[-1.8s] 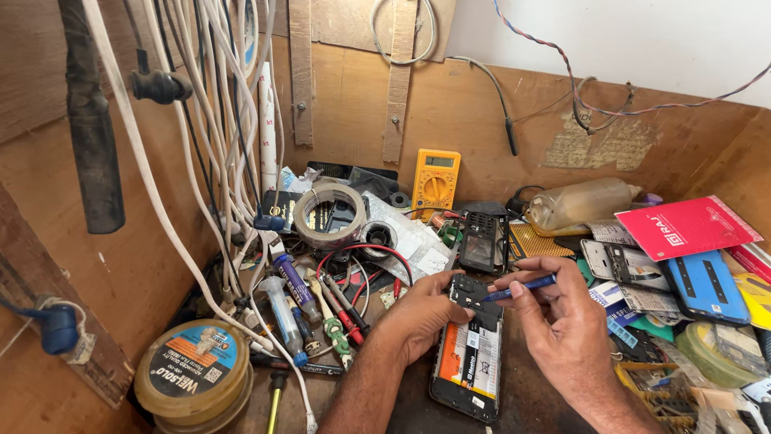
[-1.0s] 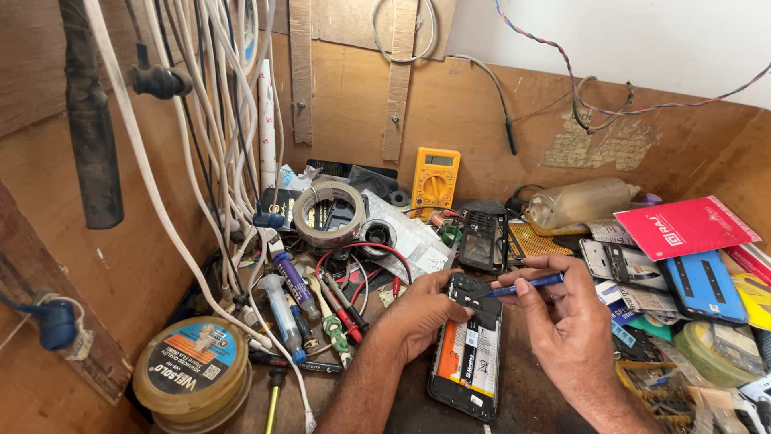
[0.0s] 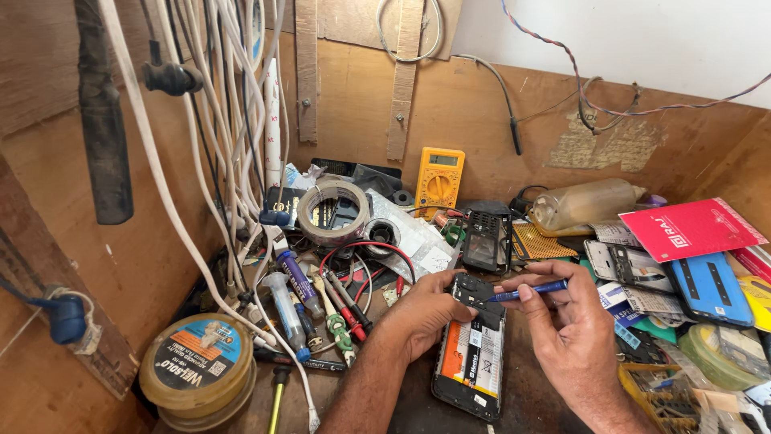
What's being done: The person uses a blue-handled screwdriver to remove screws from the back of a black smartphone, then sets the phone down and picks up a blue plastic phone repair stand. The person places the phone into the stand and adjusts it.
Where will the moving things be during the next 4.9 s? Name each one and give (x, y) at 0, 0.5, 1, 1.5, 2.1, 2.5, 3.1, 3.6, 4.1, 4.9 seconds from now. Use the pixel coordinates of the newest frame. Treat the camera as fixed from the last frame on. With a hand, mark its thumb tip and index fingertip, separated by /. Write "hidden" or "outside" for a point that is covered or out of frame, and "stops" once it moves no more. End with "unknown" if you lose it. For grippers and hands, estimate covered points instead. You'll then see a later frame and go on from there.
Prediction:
blue-handled screwdriver: (530, 292) (527, 291) (509, 281) (512, 271) (514, 269) (506, 263) (501, 256) (497, 256) (556, 246) (588, 293)
left hand: (472, 316)/(484, 285) (472, 316)/(480, 283) (471, 319)/(485, 285) (471, 325)/(489, 292) (474, 323)/(487, 287) (469, 311)/(465, 269) (466, 313)/(468, 270) (469, 313)/(472, 271) (470, 312)/(465, 273) (481, 297)/(480, 280)
right hand: (526, 292)/(532, 267) (525, 293)/(531, 269) (499, 278)/(513, 269) (495, 275)/(514, 260) (490, 277)/(513, 259) (490, 271)/(510, 253) (479, 264)/(502, 246) (478, 265)/(493, 246) (536, 246)/(557, 215) (585, 282)/(597, 263)

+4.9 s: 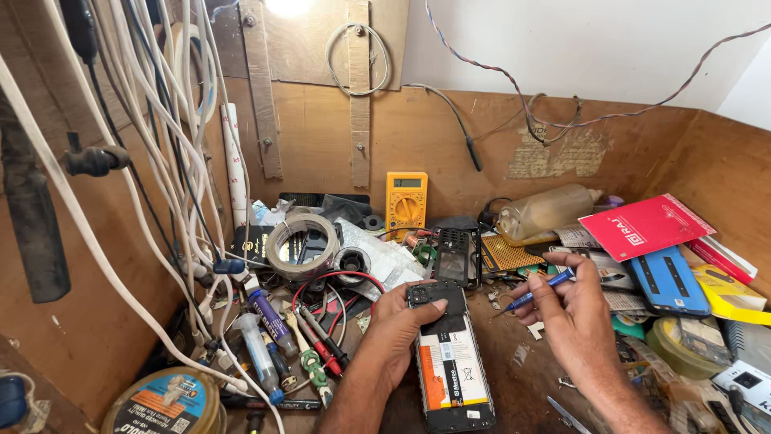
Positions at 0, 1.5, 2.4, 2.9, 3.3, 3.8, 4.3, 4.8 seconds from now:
blue-handled screwdriver: (540, 289) (515, 289) (544, 298) (552, 312) (556, 311) (558, 313) (553, 310) (534, 307)
left hand: (444, 304)/(442, 287) (445, 323)/(438, 297) stops
right hand: (536, 280)/(545, 260) (505, 300)/(511, 295) (534, 313)/(543, 312) (541, 338)/(556, 333) (549, 331)/(552, 323) (550, 340)/(548, 334) (540, 329)/(540, 323) (523, 323)/(532, 316)

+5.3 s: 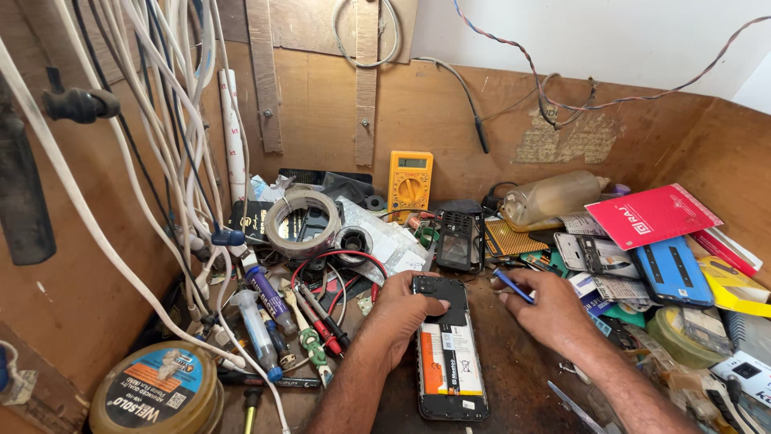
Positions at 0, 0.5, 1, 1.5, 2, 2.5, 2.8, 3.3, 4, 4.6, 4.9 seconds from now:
blue-handled screwdriver: (514, 287) (518, 277) (494, 282) (498, 274) (485, 283) (480, 285) (478, 286) (478, 288) (511, 253) (508, 281) (507, 286)
right hand: (504, 298)/(503, 282) (506, 291)/(503, 281) (477, 295)/(487, 292) (480, 282)/(482, 281) (467, 295)/(461, 299) (464, 300)/(462, 300) (464, 302)/(466, 299) (465, 303)/(468, 299) (502, 268)/(496, 259) (507, 284)/(519, 253) (505, 289)/(516, 261)

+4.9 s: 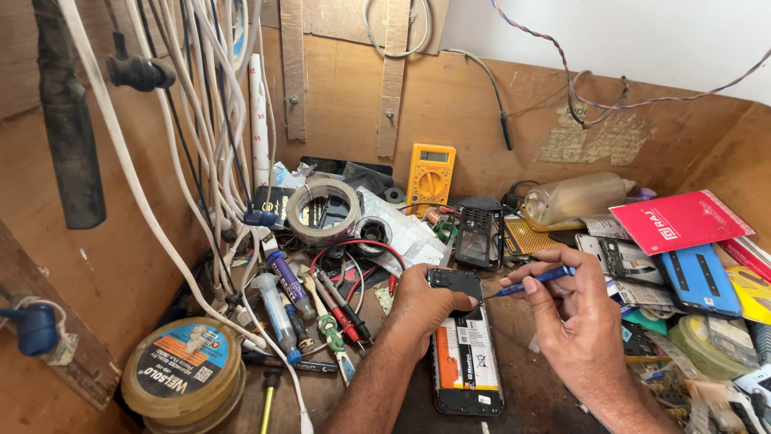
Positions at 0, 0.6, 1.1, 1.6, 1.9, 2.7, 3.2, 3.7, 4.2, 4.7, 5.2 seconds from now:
blue-handled screwdriver: (532, 282) (533, 283) (524, 283) (521, 278) (518, 273) (518, 271) (515, 272) (517, 273) (512, 274) (519, 278) (543, 288)
right hand: (530, 285)/(542, 257) (531, 287)/(542, 261) (511, 279)/(531, 269) (510, 278)/(522, 264) (506, 279)/(518, 261) (496, 274)/(522, 257) (501, 277)/(519, 258) (496, 273)/(518, 252) (501, 276)/(515, 257) (496, 272)/(526, 263) (544, 279)/(550, 273)

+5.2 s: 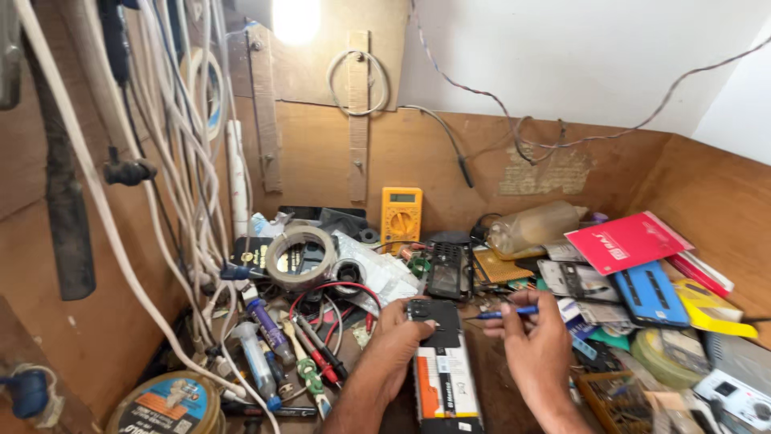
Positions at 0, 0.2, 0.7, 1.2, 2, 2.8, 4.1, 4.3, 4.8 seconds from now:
black smartphone with exposed battery: (443, 368) (444, 365) (438, 342) (442, 313) (460, 328) stops
blue-handled screwdriver: (506, 313) (499, 315) (485, 340) stops
left hand: (433, 325)/(428, 302) (435, 322)/(434, 300) (419, 302)/(412, 273) (409, 273)/(415, 264) (430, 279)/(421, 272) (431, 279)/(422, 272) (427, 283)/(416, 276) stops
right hand: (506, 304)/(511, 298) (496, 316)/(500, 313) (453, 340)/(471, 304) (466, 353)/(461, 319) (470, 304)/(465, 309) (463, 302)/(461, 308) (457, 304)/(458, 310) stops

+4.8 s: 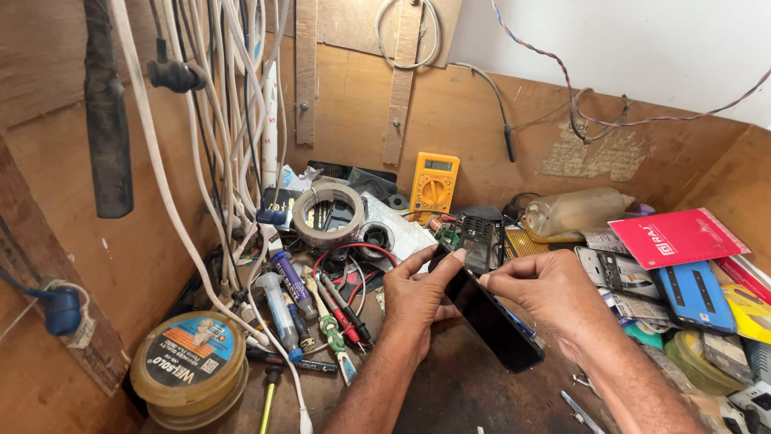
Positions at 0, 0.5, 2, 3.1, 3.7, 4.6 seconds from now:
left hand: (459, 255)/(443, 248) (460, 257)/(442, 248) (460, 255)/(447, 247) (459, 256)/(443, 247) (458, 254)/(443, 250) (461, 277)/(472, 288)
right hand: (486, 283)/(487, 287) (486, 281)/(485, 289) (488, 282)/(489, 287) (485, 283)/(487, 288) (505, 302)/(503, 293) (530, 314)/(519, 311)

